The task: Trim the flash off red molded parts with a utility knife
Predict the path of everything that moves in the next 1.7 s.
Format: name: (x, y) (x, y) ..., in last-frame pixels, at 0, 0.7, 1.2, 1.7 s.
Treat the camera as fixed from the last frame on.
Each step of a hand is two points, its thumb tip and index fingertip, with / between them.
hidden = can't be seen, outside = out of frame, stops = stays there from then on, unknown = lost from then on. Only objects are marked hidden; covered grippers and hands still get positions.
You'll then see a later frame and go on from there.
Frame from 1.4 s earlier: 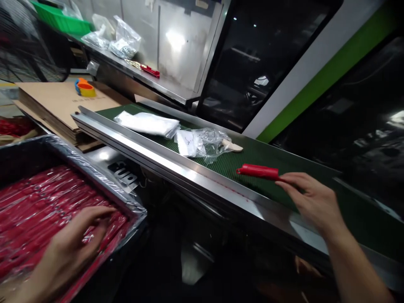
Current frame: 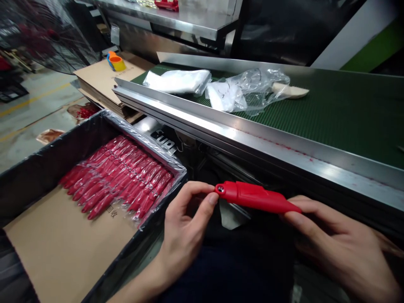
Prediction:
red molded plastic part: (258, 198) hidden hidden (186, 191)
small clear plastic bag: hidden hidden (240, 97) (241, 124)
right hand: (288, 215)/(282, 211) (254, 103)/(251, 108) (235, 105)/(239, 102) (248, 125)/(244, 132)

